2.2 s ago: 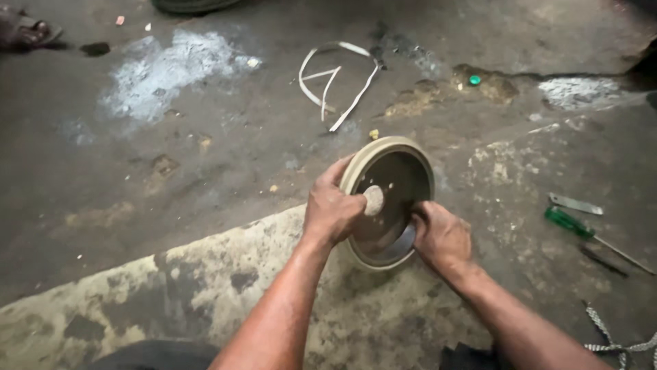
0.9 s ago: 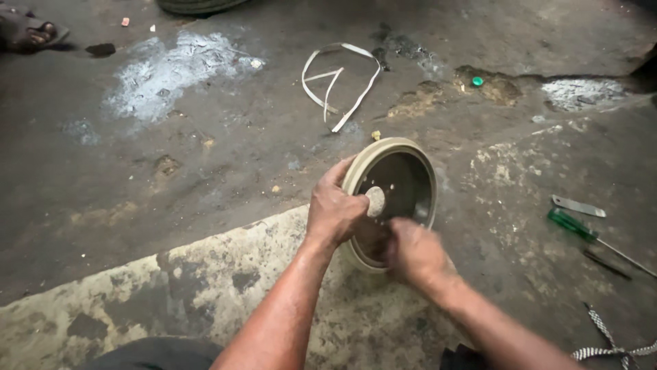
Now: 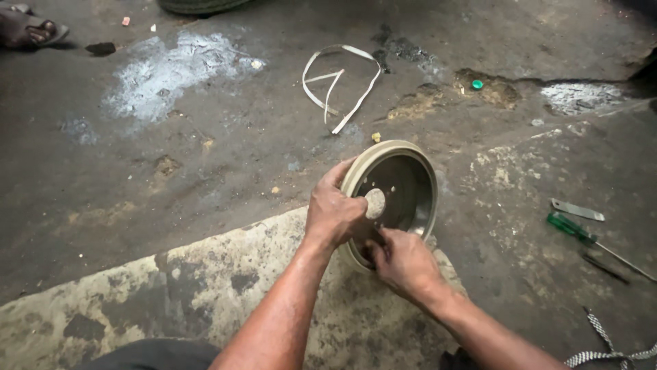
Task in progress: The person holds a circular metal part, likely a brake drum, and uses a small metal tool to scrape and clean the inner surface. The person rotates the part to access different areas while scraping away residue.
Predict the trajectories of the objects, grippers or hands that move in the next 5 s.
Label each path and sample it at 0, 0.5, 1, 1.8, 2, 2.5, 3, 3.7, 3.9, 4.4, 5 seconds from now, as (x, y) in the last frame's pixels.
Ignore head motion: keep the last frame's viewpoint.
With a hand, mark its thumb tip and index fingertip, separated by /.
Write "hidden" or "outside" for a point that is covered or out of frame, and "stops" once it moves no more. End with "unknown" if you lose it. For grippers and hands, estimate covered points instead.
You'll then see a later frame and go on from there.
small dark abrasive scraping piece: (377, 239) (395, 223) (378, 240) (393, 235) (413, 213) (390, 240) (435, 206) (403, 221) (398, 239) (409, 218) (384, 243)
right hand: (372, 245)/(378, 239) (397, 231)/(393, 223) (384, 255)/(374, 238) (398, 247)/(390, 238) (412, 221)/(411, 211) (389, 249)/(388, 234) (427, 211)/(430, 195) (407, 238)/(405, 212) (408, 240)/(405, 216) (402, 229)/(404, 220) (378, 247)/(378, 237)

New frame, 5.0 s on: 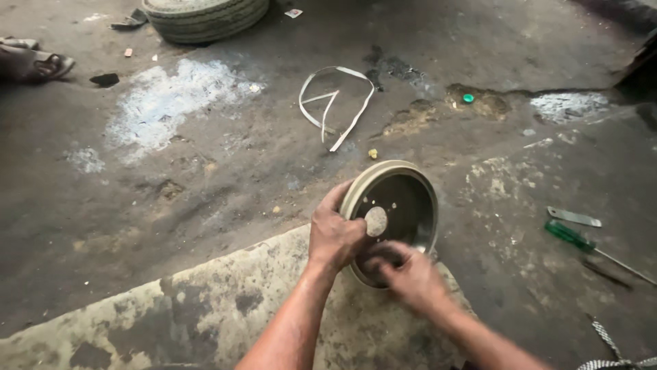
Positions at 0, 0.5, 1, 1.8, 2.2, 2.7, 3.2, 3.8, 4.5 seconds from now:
small dark abrasive scraping piece: (383, 256) (398, 248) (392, 247) (399, 260) (388, 264) (427, 240) (390, 266) (402, 248) (409, 232)
left hand: (362, 213)/(354, 178) (357, 215)/(356, 175) (354, 214)/(353, 176) (351, 216)/(350, 185) (355, 254)/(302, 232) (348, 212)/(342, 190) (352, 207)/(345, 188) stops
right hand: (377, 259)/(377, 250) (393, 247)/(395, 240) (383, 250)/(386, 243) (411, 269)/(397, 265) (397, 272)/(387, 265) (422, 241)/(411, 234) (393, 266)/(392, 259) (398, 256)/(399, 247) (407, 238)/(405, 227)

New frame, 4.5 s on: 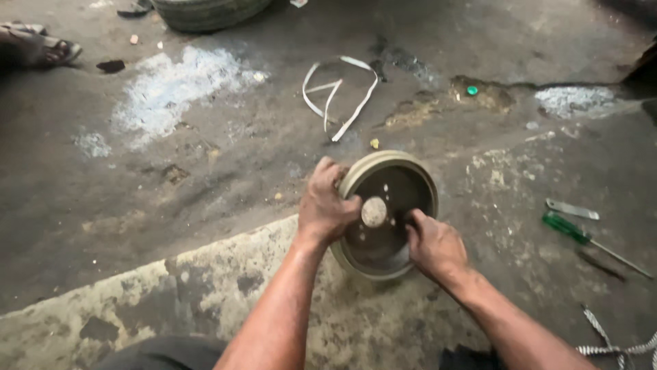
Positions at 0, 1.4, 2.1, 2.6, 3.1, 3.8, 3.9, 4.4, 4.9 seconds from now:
small dark abrasive scraping piece: (411, 220) (388, 247) (389, 244) (416, 219) (385, 252) (400, 231) (406, 226) (387, 239) (402, 225)
right hand: (408, 226)/(407, 216) (391, 245)/(389, 233) (393, 244)/(391, 235) (410, 229)/(410, 214) (390, 251)/(389, 242) (396, 238)/(404, 219) (397, 234)/(397, 224) (386, 241)/(393, 225) (389, 235)/(394, 216)

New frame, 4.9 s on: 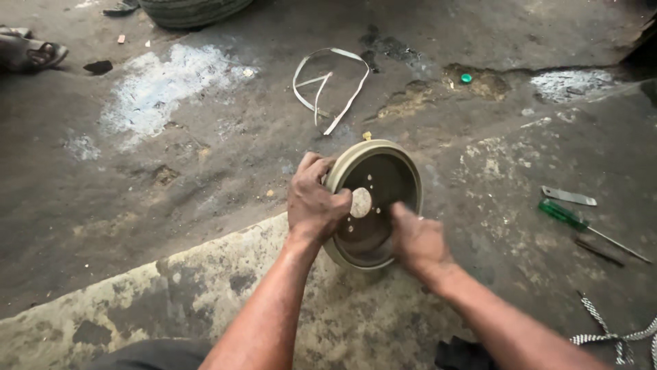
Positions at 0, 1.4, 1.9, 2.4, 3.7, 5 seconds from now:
small dark abrasive scraping piece: (394, 217) (385, 225) (389, 225) (389, 226) (407, 205) (409, 211)
left hand: (341, 187)/(339, 161) (342, 185)/(338, 160) (345, 188)/(341, 163) (350, 237)/(315, 218) (338, 192)/(338, 162) (341, 194)/(338, 164)
right hand: (382, 227)/(386, 208) (379, 233)/(381, 220) (379, 234)/(387, 220) (385, 233)/(393, 216) (403, 216)/(402, 209) (400, 220)/(400, 211)

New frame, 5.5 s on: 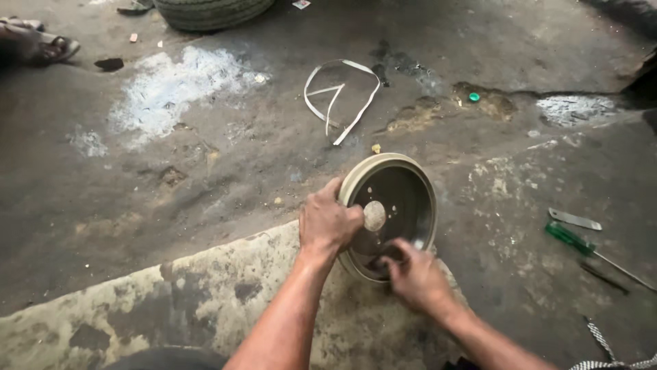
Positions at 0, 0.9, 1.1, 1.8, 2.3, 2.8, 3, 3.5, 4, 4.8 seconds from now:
small dark abrasive scraping piece: (393, 253) (385, 244) (404, 225) (391, 241) (406, 226) (391, 247) (396, 241) (391, 235) (392, 236) (399, 247)
right hand: (391, 250)/(393, 236) (383, 251)/(380, 235) (396, 234)/(397, 223) (385, 247)/(386, 234) (395, 236)/(396, 228) (396, 247)/(393, 234) (393, 249)/(391, 235) (382, 241)/(384, 231) (384, 243)/(386, 230) (390, 246)/(388, 237)

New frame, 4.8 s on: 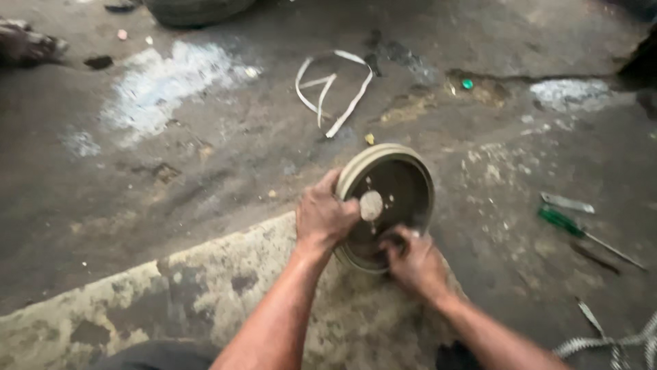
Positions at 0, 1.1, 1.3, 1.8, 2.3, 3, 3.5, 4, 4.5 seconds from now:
round metal brake drum: (384, 209) (381, 198) (378, 201) (383, 206) (382, 207) (383, 204) (386, 219) (390, 201) (398, 212)
small dark abrasive scraping piece: (395, 239) (385, 234) (399, 215) (371, 247) (407, 221) (391, 242) (394, 261) (394, 236) (428, 221)
left hand: (349, 197)/(346, 164) (349, 191)/(346, 161) (349, 193)/(342, 164) (349, 195)/(344, 161) (346, 196)/(342, 165) (359, 201)/(332, 169) (348, 229)/(340, 214) (368, 219)/(355, 170) (360, 220)/(357, 170)
right hand: (386, 238)/(384, 230) (383, 241)/(381, 233) (394, 227)/(392, 223) (374, 252)/(371, 242) (400, 230)/(397, 224) (381, 245)/(377, 239) (384, 266)/(383, 258) (382, 244)/(381, 234) (426, 229)/(424, 222)

